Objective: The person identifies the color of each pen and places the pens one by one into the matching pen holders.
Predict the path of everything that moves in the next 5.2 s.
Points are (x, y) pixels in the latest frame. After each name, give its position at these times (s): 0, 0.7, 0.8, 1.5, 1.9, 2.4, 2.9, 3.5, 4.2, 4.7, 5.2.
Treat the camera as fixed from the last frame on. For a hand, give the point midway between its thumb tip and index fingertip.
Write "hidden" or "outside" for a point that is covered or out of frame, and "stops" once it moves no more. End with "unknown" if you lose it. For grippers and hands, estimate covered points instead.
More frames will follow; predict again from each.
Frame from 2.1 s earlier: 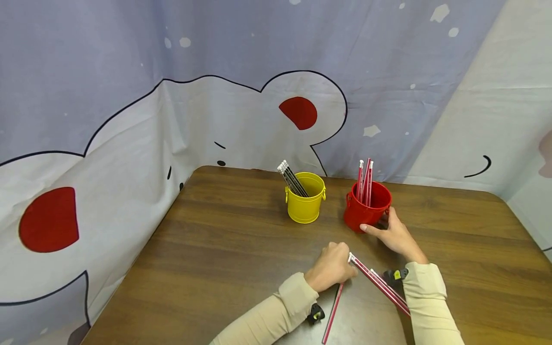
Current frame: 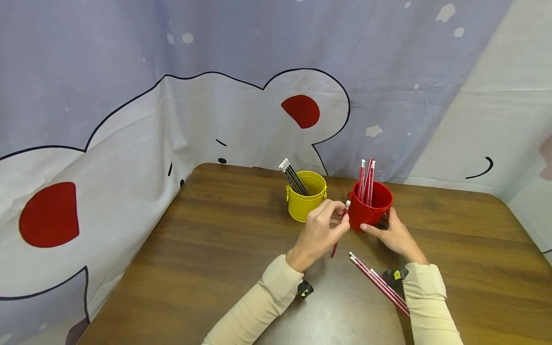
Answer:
red pencil with white eraser: (340, 232) (351, 217) (353, 214) (370, 175) (373, 170) (369, 178) (362, 192) (362, 192) hidden hidden hidden
left hand: (344, 214) (356, 197) (359, 192) (377, 159) (380, 153) (375, 161) (367, 176) (362, 186) (351, 212) (350, 254) (353, 263)

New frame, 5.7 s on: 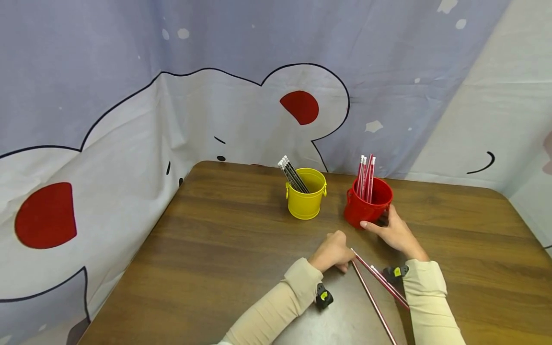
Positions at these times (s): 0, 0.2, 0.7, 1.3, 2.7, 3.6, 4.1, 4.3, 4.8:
red pencil with white eraser: (373, 302) (354, 300) (328, 287) (328, 282) (343, 229) (347, 225) (346, 218) (345, 214) (354, 202)
left hand: (346, 256) (343, 253) (339, 253) (341, 254) (348, 209) (351, 208) (349, 201) (349, 197) (359, 183)

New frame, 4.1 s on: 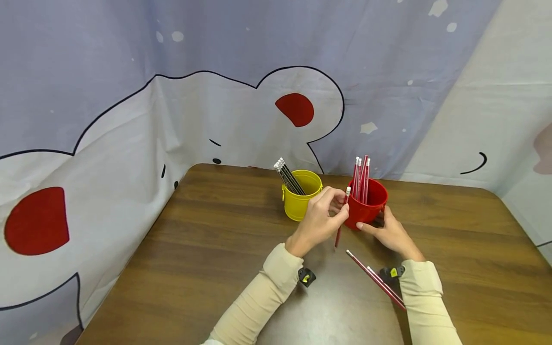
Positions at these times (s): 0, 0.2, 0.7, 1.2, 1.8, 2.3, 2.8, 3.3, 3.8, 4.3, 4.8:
red pencil with white eraser: (342, 219) (341, 215) (350, 203) (362, 178) (366, 167) (363, 177) (360, 188) (358, 189) hidden hidden hidden
left hand: (345, 203) (345, 199) (354, 184) (366, 161) (372, 150) (368, 162) (360, 181) (357, 187) (348, 220) (347, 255) (350, 257)

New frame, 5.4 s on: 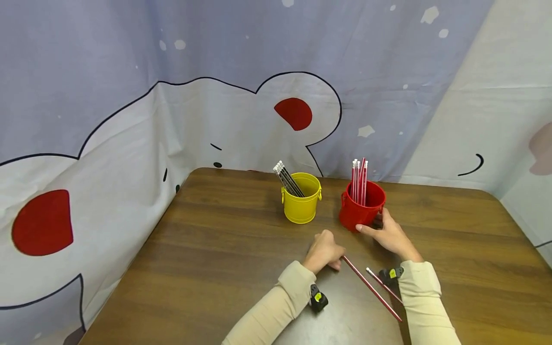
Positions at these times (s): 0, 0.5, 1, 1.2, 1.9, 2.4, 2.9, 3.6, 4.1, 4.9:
red pencil with white eraser: (370, 286) (348, 283) (327, 285) (322, 283) (321, 273) (324, 253) (328, 231) (332, 224) (337, 214) (351, 186)
left hand: (339, 252) (326, 245) (323, 248) (322, 247) (323, 240) (327, 220) (331, 207) (335, 205) (342, 194) (354, 165)

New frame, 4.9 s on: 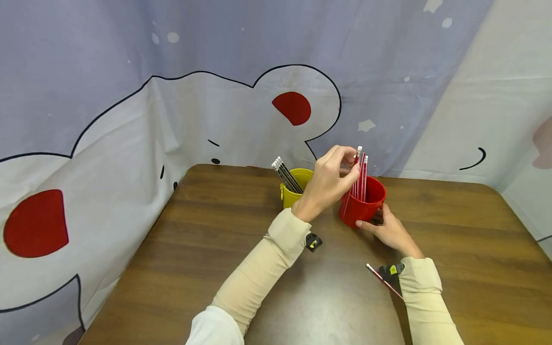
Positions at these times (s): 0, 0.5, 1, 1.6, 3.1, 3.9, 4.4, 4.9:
red pencil with white eraser: (351, 183) (362, 166) (366, 167) (360, 182) hidden hidden hidden hidden
left hand: (354, 161) (367, 147) (371, 147) (364, 168) (345, 202) (368, 264) (365, 268) (362, 271)

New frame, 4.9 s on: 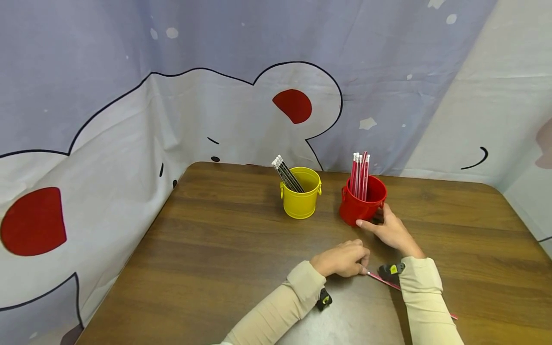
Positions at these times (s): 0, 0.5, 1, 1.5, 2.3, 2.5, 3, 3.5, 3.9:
red pencil with white eraser: (398, 287) (397, 288) (381, 276) (369, 255) (355, 244) (352, 246) (353, 245) (349, 220) (352, 192)
left hand: (362, 271) (359, 272) (346, 251) (347, 222) (354, 213) (356, 214) (361, 215) (358, 192) (362, 162)

